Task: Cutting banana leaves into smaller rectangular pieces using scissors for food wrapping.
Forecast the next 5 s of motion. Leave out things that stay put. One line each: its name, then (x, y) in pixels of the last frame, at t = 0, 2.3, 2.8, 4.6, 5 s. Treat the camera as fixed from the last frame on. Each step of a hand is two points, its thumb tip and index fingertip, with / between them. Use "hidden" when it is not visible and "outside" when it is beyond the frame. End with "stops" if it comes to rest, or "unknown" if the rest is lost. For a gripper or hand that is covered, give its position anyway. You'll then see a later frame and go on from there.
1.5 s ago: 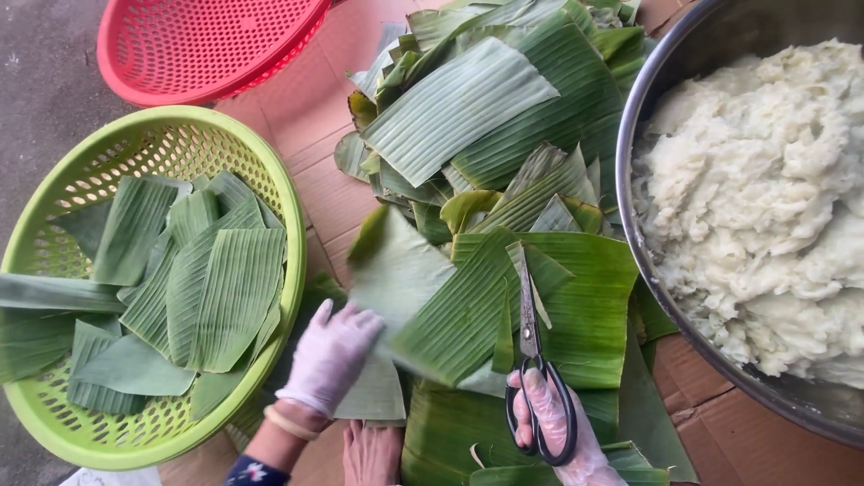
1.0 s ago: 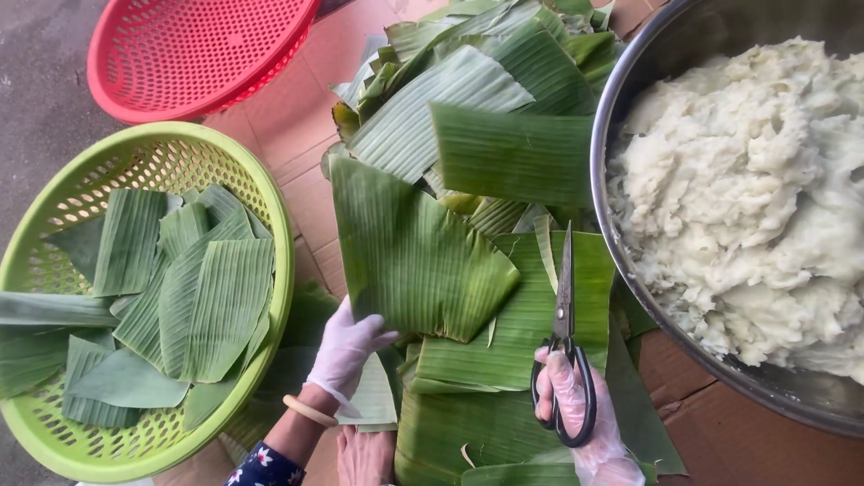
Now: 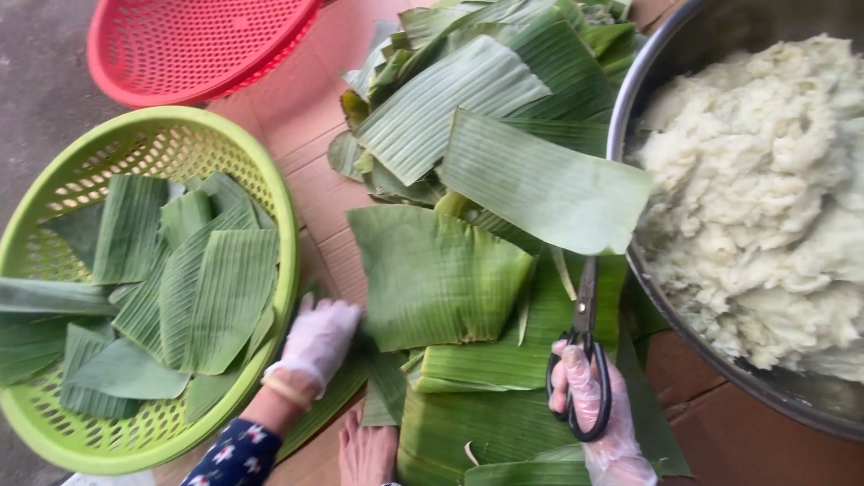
black-handled scissors: (583, 331) (716, 262) (840, 294) (580, 308) (580, 308)
glossy banana leaf piece with pale underside: hidden (499, 247) (572, 308) (393, 349) (455, 349)
left hand: (347, 326)/(353, 314) (480, 388)/(496, 368) (462, 473)/(486, 449) unknown
right hand: (572, 354)/(556, 350) (664, 333)/(664, 328) (760, 322)/(776, 315) (531, 403)/(481, 344) (534, 367)/(592, 334)

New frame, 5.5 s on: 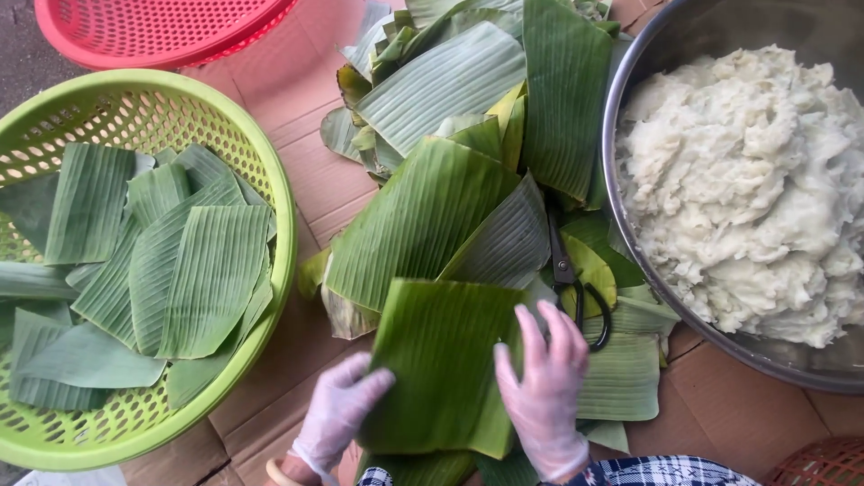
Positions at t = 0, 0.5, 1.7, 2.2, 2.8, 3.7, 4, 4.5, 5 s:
black-handled scissors: (567, 277) (567, 277) (567, 277) (567, 277) (558, 278) (445, 347) (444, 308) (488, 357) (437, 437)
glossy banana leaf piece with pale underside: (443, 364) (446, 304) (454, 289) (476, 295) (447, 351) (435, 378) (428, 367) (401, 309) (427, 311)
left hand: (387, 382)/(392, 363) (389, 370)/(393, 347) (437, 359)/(440, 318) (423, 366)/(433, 341) (374, 342)/(381, 328) (376, 371)/(372, 333) (375, 363)/(377, 337) (336, 334)/(335, 309) (357, 347)/(357, 318)
right hand: (494, 351)/(516, 312) (458, 345)/(463, 338) (436, 393)/(456, 339) (472, 439)/(476, 363) (557, 342)/(579, 317) (461, 365)/(466, 360) (463, 313)/(470, 309) (466, 395)/(466, 375) (444, 443)/(443, 463)

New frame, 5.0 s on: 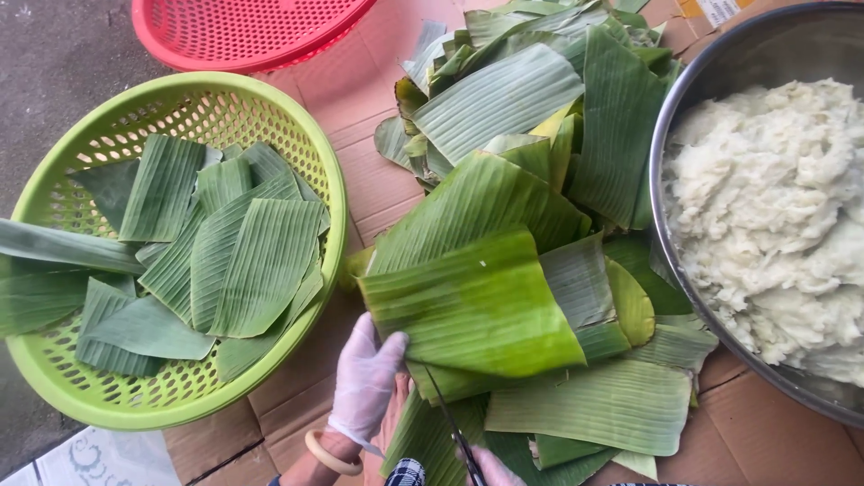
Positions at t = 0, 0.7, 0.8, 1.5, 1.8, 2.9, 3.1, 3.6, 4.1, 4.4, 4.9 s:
black-handled scissors: (459, 439) (448, 439) (446, 436) (449, 392) (543, 361) (603, 310) (618, 299) (619, 279) (618, 287) (647, 278) (802, 298)
glossy banana leaf piece with pale underside: (473, 311) (461, 330) (466, 340) (484, 338) (492, 344) (492, 344) (492, 344) (472, 342) (238, 210) stops
small banana leaf piece with notched edge: hidden hidden hidden hidden hidden (392, 299) (225, 217) (172, 225) stops
broad ribbed banana leaf piece: (466, 203) (466, 203) (466, 203) (466, 203) (466, 203) (466, 203) (466, 203) (466, 203) (490, 248) (468, 183) (548, 371)
left hand: (401, 339)/(402, 310) (392, 338)/(403, 333) (395, 340)/(406, 330) (412, 369)/(429, 369) (433, 410)/(424, 392) (386, 336)/(387, 329) (234, 273)/(196, 218) (380, 318)/(405, 303) (415, 293)/(368, 234) (450, 318)/(455, 281) (466, 420)/(502, 385)
right hand: (465, 446)/(462, 466) (457, 484)/(445, 466) (453, 476)/(440, 458) (457, 413)/(458, 441) (533, 392)/(529, 382) (585, 331)/(597, 330) (600, 332)/(627, 318) (587, 336)/(619, 297) (602, 339)/(638, 298) (622, 343)/(669, 293) (721, 340)/(794, 311)

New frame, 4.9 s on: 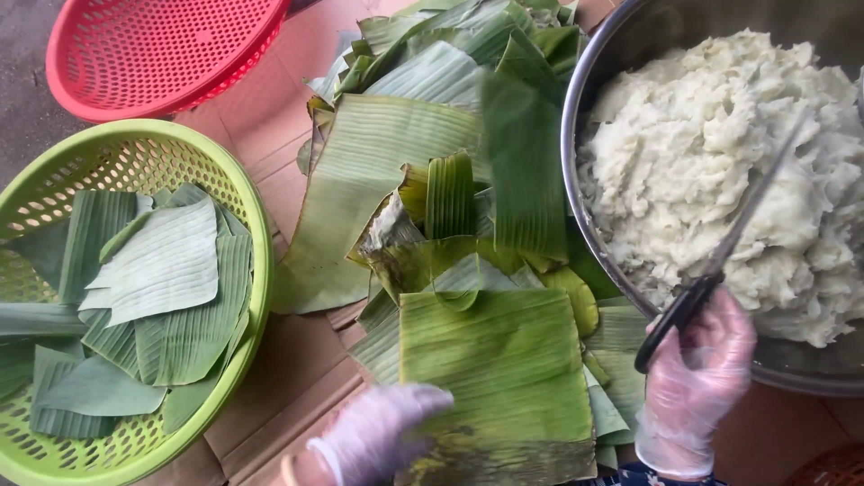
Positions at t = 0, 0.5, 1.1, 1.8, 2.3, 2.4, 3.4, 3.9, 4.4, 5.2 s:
black-handled scissors: (709, 277) (542, 265) (557, 267) stops
broad ribbed banana leaf piece: (493, 378) (493, 378) (493, 378) (493, 378) (478, 383) (485, 373) (817, 370) (498, 327) (646, 305) (454, 336)
yellowish blemished banana leaf piece: (439, 263) (405, 228) (425, 378) (418, 405) (388, 328) (388, 328) (373, 417) (367, 437) (507, 383) (426, 418)
left hand: (419, 442)/(450, 401) (348, 248)/(349, 240) (390, 383)/(415, 363) (398, 385)/(453, 370) (396, 475)/(442, 391) (405, 463)/(442, 385) outside (385, 349)/(387, 354) (404, 352)/(403, 336) (364, 346)/(359, 334)
right hand: (653, 325)/(715, 288) (554, 320)/(569, 277) (560, 313)/(547, 295) (488, 457)/(489, 397) (566, 414)/(557, 399) (573, 406)/(563, 387) (854, 299)/outside (482, 358)/(477, 347) (588, 345)/(590, 307) (477, 347)/(463, 333)

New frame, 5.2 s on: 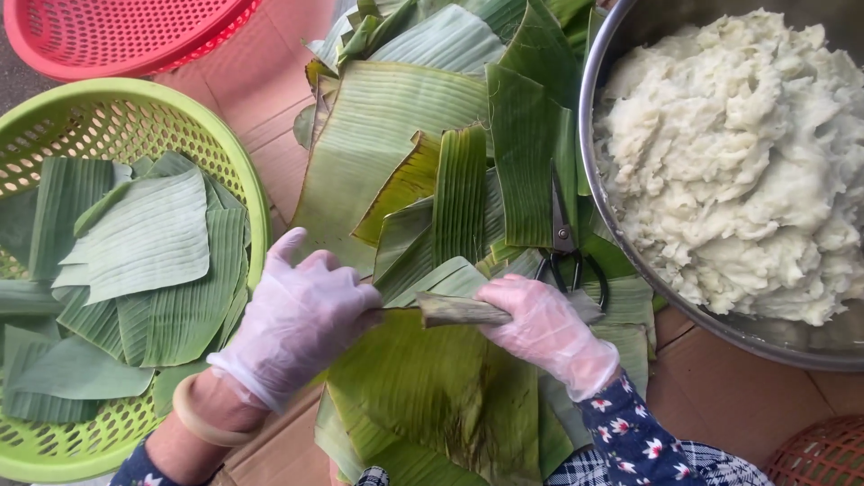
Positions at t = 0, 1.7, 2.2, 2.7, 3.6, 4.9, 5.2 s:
large pale banana leaf with brown edge: (371, 142) (371, 142) (371, 142) (371, 142) (371, 142) (371, 142) (403, 152)
left hand: (371, 320)/(365, 308) (409, 363)/(436, 336) (349, 211)/(357, 202) (368, 207)/(368, 201) (438, 386)/(445, 376) (455, 307)/(462, 293) (343, 198)/(315, 170)

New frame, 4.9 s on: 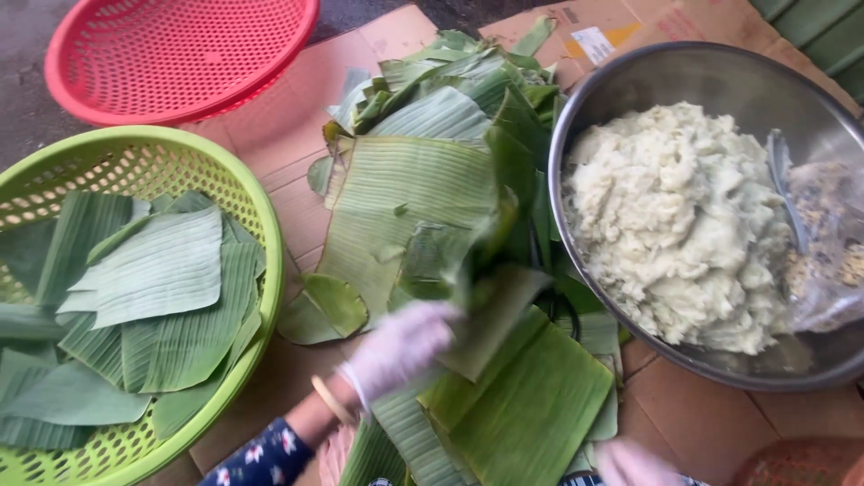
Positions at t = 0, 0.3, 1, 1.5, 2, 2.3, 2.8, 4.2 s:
black-handled scissors: hidden hidden (545, 320) (598, 317) (496, 340) (510, 318) (532, 295) (562, 288)
large pale banana leaf with brown edge: (398, 209) (402, 195) (397, 297) (371, 298) (397, 342) (411, 367) (441, 329) hidden
narrow yellow banana leaf scrap: hidden hidden (476, 222) (476, 222) (534, 290) (547, 279) (556, 254) (598, 250)
left hand: (441, 328)/(448, 317) (348, 232)/(324, 208) (401, 403)/(427, 380) (391, 392)/(436, 361) (464, 357)/(463, 322) (421, 269)/(417, 254) (401, 296)/(405, 276) (427, 396)/(432, 387)

